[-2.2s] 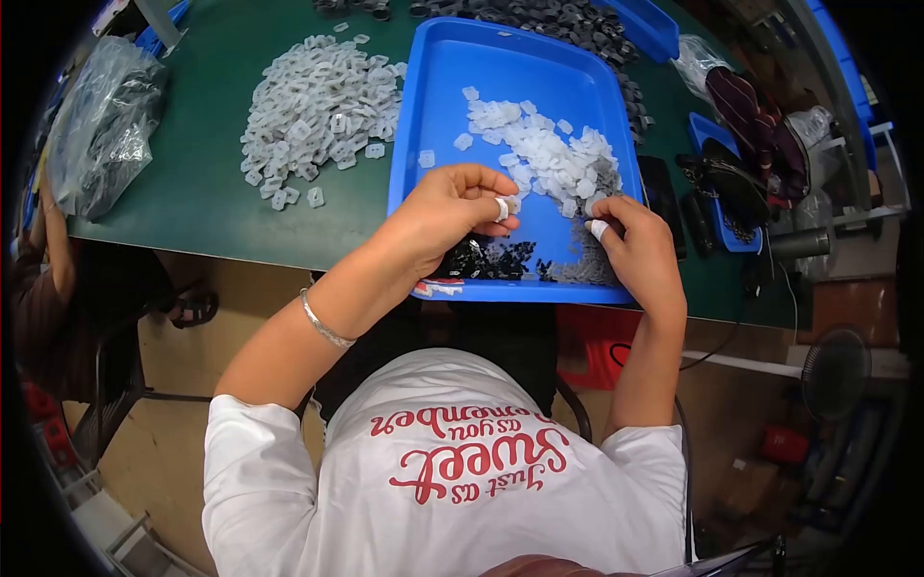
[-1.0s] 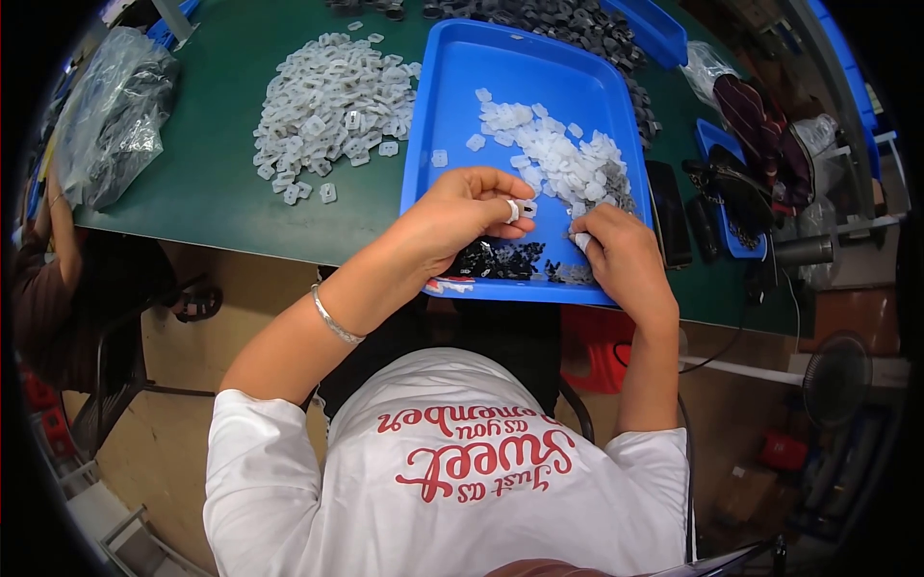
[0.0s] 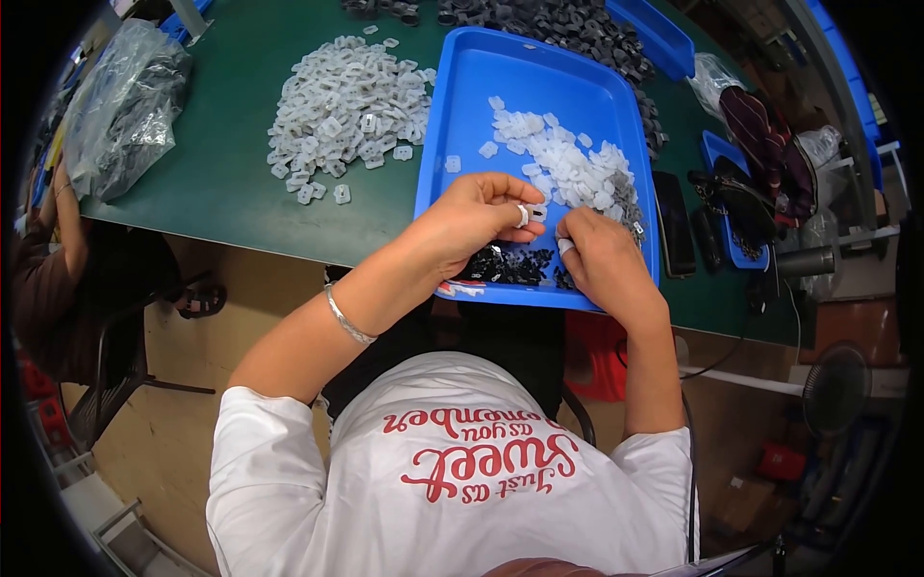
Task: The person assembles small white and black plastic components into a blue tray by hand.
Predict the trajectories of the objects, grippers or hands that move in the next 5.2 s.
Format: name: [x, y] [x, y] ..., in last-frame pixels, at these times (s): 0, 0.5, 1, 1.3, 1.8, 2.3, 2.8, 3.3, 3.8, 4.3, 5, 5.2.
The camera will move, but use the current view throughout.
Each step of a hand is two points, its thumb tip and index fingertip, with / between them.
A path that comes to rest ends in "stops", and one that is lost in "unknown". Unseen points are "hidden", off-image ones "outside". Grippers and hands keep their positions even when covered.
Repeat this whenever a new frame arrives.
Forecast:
small translucent white plastic piece: hidden hidden hidden hidden hidden hidden hidden hidden [526, 190] [537, 212] [538, 221] [535, 219]
left hand: [526, 213]/[539, 201] [527, 209]/[530, 195] [526, 201]/[528, 188] [530, 207]/[532, 189] [533, 214]/[542, 197] [528, 213]/[538, 198] [367, 100]/[370, 84] [527, 208]/[531, 196] [518, 196]/[527, 181] [526, 215]/[540, 201] stops
right hand: [578, 244]/[572, 237] [564, 219]/[564, 212] [572, 209]/[565, 196] [558, 212]/[557, 194] [563, 214]/[565, 194] [567, 210]/[560, 200] [603, 235]/[600, 224] [592, 240]/[590, 227] [573, 254]/[564, 244] [565, 231]/[558, 220] [554, 230]/[562, 209] [552, 229]/[559, 205]

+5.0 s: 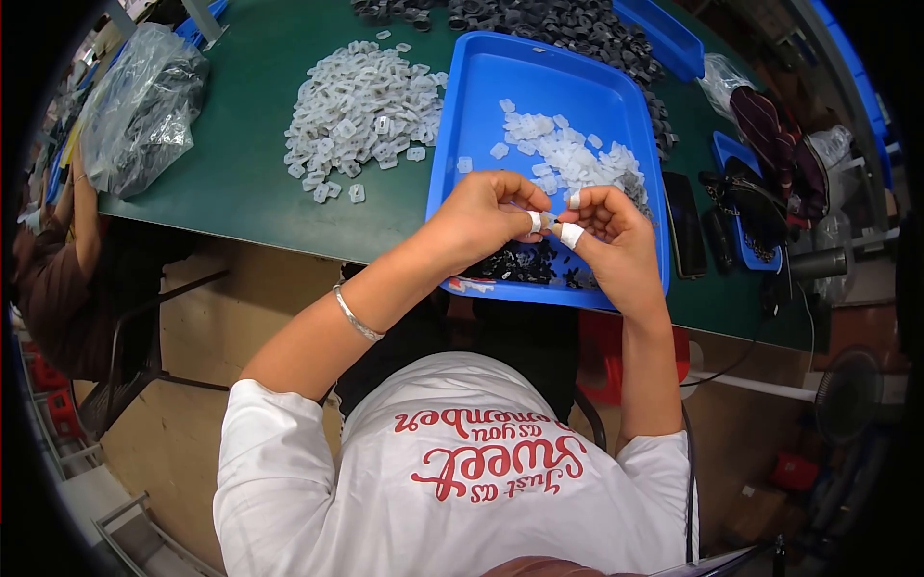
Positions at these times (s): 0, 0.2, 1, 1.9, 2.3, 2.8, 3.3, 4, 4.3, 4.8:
small translucent white plastic piece: [547, 219] [545, 218] [544, 213] [543, 219] [543, 217] [555, 216] [554, 206] [535, 197] [539, 201] [540, 205]
left hand: [539, 223]/[545, 209] [537, 217]/[545, 204] [529, 210]/[542, 190] [546, 220]/[549, 202] [547, 216]/[549, 206] [558, 219]/[561, 209] [553, 216]/[556, 201] [528, 201]/[534, 184] stops
right hand: [563, 229]/[571, 207] [561, 228]/[567, 204] [572, 217]/[573, 185] [603, 213]/[602, 187] [605, 237]/[612, 229] [606, 226]/[601, 218] [616, 216]/[611, 201] [564, 199]/[561, 192] [560, 202]/[556, 197] [548, 197]/[547, 201]

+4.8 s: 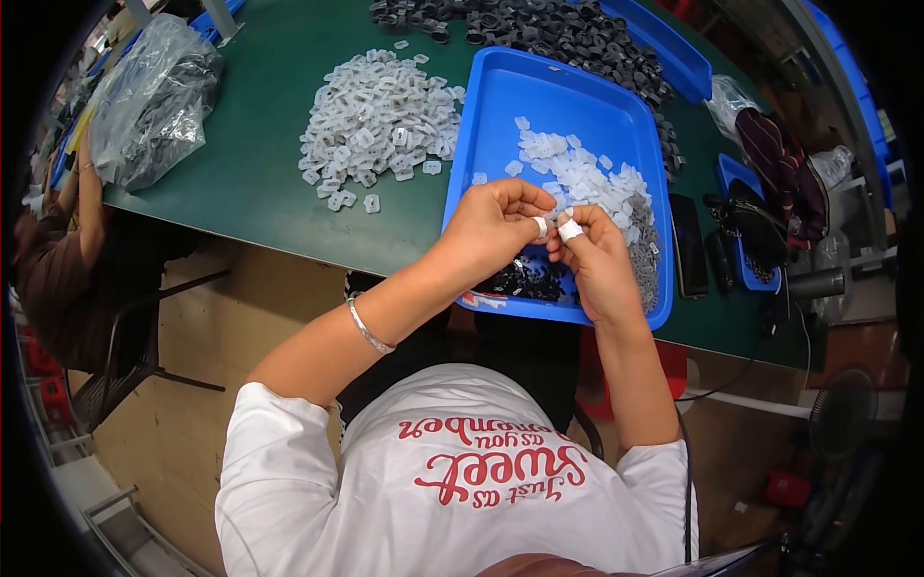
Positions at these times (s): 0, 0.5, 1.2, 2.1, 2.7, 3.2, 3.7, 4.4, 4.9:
right hand: [560, 217]/[559, 220] [565, 219]/[565, 218] [575, 214]/[576, 213] [603, 251]/[605, 244] [578, 266]/[569, 257] [559, 273]/[561, 263] [577, 239]/[572, 236] [569, 231]/[569, 215] [567, 221]/[564, 212]

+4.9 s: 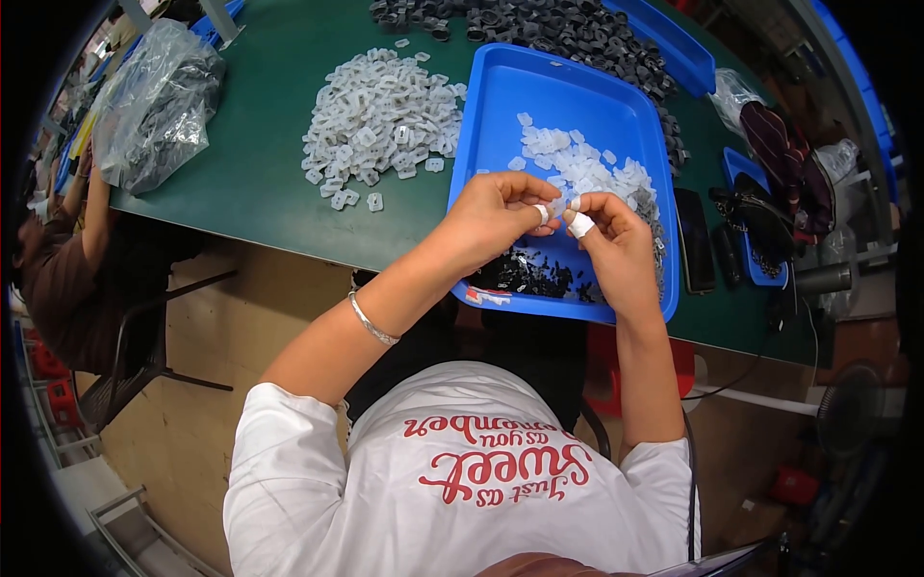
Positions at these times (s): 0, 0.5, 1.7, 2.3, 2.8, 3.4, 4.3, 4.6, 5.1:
left hand: [549, 211]/[555, 198] [550, 217]/[558, 198] [555, 215]/[559, 205] [547, 212]/[554, 198] [543, 222]/[556, 202] [544, 218]/[556, 196] [547, 222]/[558, 201] [435, 115]/[449, 101] [512, 177]/[529, 161]
right hand: [572, 217]/[568, 207] [574, 211]/[573, 204] [612, 250]/[602, 231] [569, 218]/[567, 211] [570, 219]/[570, 210] [562, 220]/[567, 217] [563, 217]/[561, 215] [628, 225]/[622, 220] [621, 265]/[619, 257]

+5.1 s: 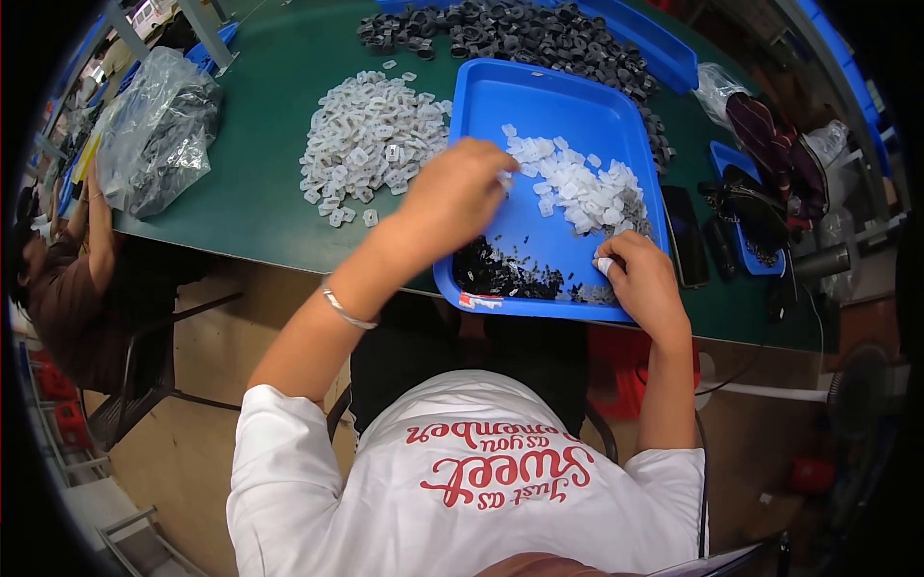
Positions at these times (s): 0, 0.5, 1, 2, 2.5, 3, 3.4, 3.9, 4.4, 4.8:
small translucent white plastic piece: hidden hidden hidden [542, 220] [544, 223] [544, 230] [543, 236] [551, 246] [539, 227] [543, 228]
left hand: [496, 187]/[510, 170] [542, 223]/[543, 212] [551, 204]/[551, 192] [535, 225]/[542, 208] [536, 230]/[545, 214] [541, 234]/[549, 208] [539, 239]/[551, 214] [542, 248]/[562, 212] [536, 228]/[545, 215] [540, 225]/[546, 219]
right hand: [609, 264]/[607, 256] [563, 283]/[561, 272] [554, 280]/[554, 267] [561, 232]/[565, 219] [559, 233]/[563, 207] [562, 234]/[561, 207] [564, 234]/[556, 213] [568, 240]/[575, 215] [612, 262]/[611, 250] [606, 260]/[601, 253]

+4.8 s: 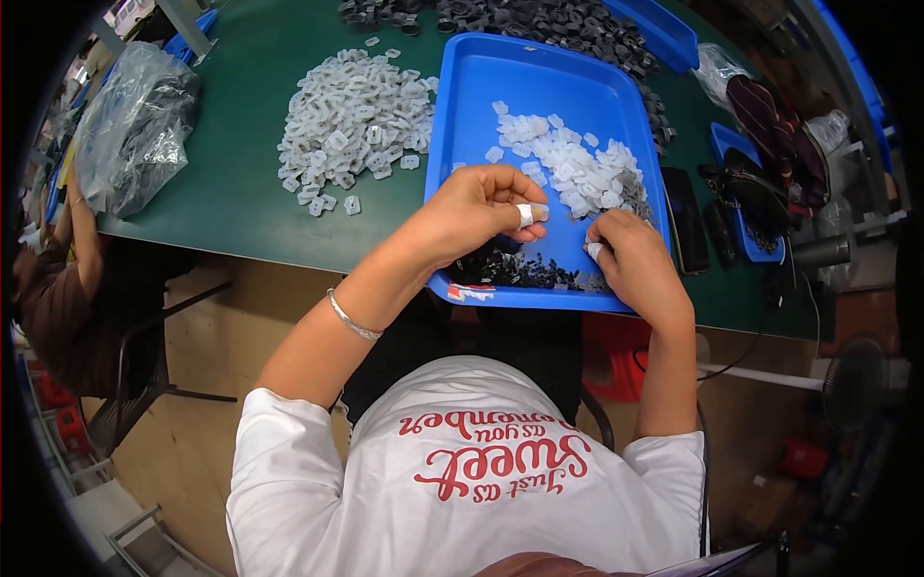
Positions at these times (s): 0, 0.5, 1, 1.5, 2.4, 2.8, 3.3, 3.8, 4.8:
right hand: [605, 246]/[600, 239] [607, 237]/[600, 224] [567, 222]/[561, 209] [553, 223]/[547, 207] [568, 211]/[564, 200] [550, 216]/[552, 199] [549, 213]/[553, 199] [552, 215]/[552, 198] [557, 217]/[552, 199]

